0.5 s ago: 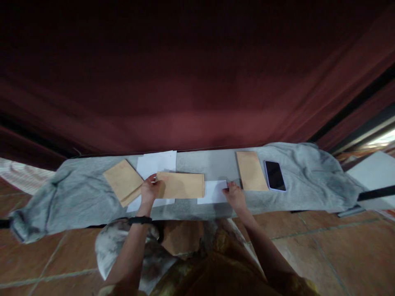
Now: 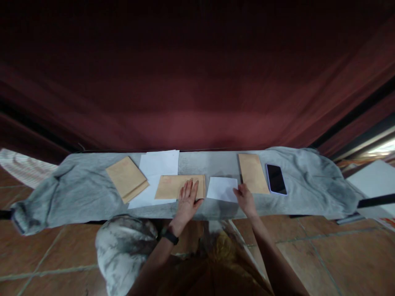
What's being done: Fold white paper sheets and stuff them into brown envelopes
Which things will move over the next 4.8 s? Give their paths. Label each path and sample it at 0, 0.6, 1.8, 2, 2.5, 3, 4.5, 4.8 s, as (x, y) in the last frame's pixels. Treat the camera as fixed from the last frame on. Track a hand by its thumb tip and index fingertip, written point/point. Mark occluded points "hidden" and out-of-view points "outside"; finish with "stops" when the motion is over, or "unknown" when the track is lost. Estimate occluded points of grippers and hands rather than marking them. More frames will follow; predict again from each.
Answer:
brown envelope: (181, 187) (181, 187) (181, 188) (181, 188) (180, 189) (181, 189) (190, 193) (190, 194)
left hand: (200, 199)/(197, 183) (201, 199)/(192, 180) (194, 203)/(202, 177) (194, 203)/(200, 177) (194, 204)/(199, 177) (194, 205)/(199, 177) (192, 206)/(194, 180) (193, 209)/(195, 182)
right hand: (234, 189)/(238, 191) (228, 189)/(224, 187) (225, 189)/(222, 188) (226, 186)/(225, 180) (199, 185)/(200, 188) (197, 184)/(195, 185) (235, 187)/(234, 185) (231, 187)/(230, 190)

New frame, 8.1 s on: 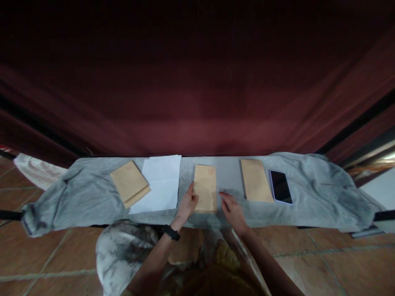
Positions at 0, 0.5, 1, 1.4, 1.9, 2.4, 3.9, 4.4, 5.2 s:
left hand: (195, 198)/(196, 185) (217, 182)/(216, 173) (213, 190)/(215, 180) (212, 212)/(214, 199) (210, 213)/(214, 203) (206, 212)/(211, 207) (195, 208)/(200, 198) (218, 194)/(218, 183) (213, 193)/(214, 182)
right hand: (223, 202)/(218, 196) (215, 203)/(210, 196) (216, 203)/(211, 198) (210, 187)/(207, 177) (205, 178)/(204, 168) (204, 196)/(197, 189) (212, 222)/(211, 207) stops

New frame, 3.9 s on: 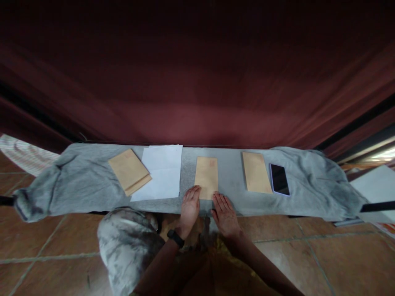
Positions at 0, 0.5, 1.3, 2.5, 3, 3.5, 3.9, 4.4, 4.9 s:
brown envelope: (206, 178) (206, 176) (207, 177) (210, 174) (214, 175) (210, 177) stops
left hand: (197, 197)/(202, 188) (220, 185)/(219, 174) (214, 183)/(215, 173) (208, 189)/(207, 182) (207, 191)/(203, 181) (201, 194)/(202, 185) (218, 185)/(219, 176) (219, 166)/(218, 158) (220, 178)/(221, 169)
right hand: (214, 210)/(213, 196) (214, 210)/(213, 198) (214, 211)/(213, 197) (214, 197)/(213, 189) (212, 194)/(206, 200) (219, 205)/(214, 196) stops

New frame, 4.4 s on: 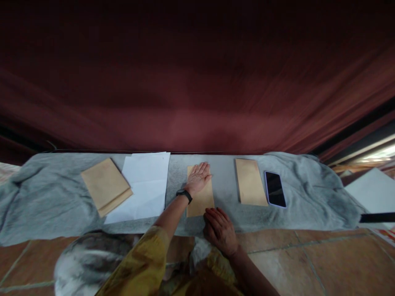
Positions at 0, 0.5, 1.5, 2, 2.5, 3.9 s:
left hand: (211, 176)/(210, 167) (211, 190)/(212, 179) (213, 226)/(217, 209) (213, 236)/(215, 219) (211, 237)/(218, 217) (210, 233)/(213, 219)
right hand: (212, 227)/(204, 216) (211, 227)/(204, 217) (217, 220)/(212, 218) (201, 202)/(196, 192) (195, 182)/(196, 172) (203, 200)/(203, 186)

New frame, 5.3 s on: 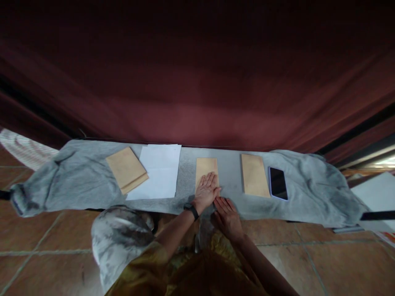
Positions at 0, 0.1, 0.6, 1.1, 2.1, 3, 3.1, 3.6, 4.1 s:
left hand: (219, 189)/(217, 177) (219, 185)/(216, 173) (211, 180)/(206, 167) (208, 199)/(210, 187) (209, 216)/(211, 200) (206, 219)/(206, 201) (206, 219)/(207, 202) (206, 212)/(207, 201) (210, 213)/(210, 203)
right hand: (217, 214)/(213, 201) (217, 214)/(213, 200) (216, 214)/(213, 200) (216, 214)/(213, 201) (212, 213)/(212, 199) (215, 210)/(214, 196) (211, 210)/(209, 196) (213, 208)/(212, 195) (204, 193)/(201, 185)

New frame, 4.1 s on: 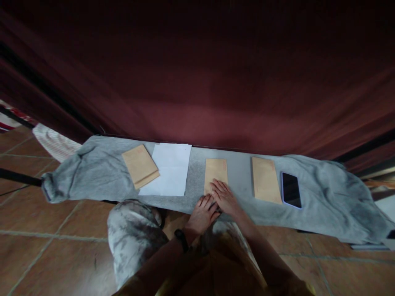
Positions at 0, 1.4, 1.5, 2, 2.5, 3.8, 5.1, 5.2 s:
left hand: (219, 214)/(219, 204) (219, 214)/(221, 200) (219, 213)/(220, 200) (220, 196)/(220, 185) (225, 178)/(224, 168) (224, 187)/(226, 177) (223, 217)/(226, 200) (223, 218)/(225, 200)
right hand: (214, 193)/(210, 185) (217, 181)/(223, 171) (219, 185)/(223, 175) (223, 200)/(224, 188) (222, 199)/(224, 187) (227, 200)/(224, 189) stops

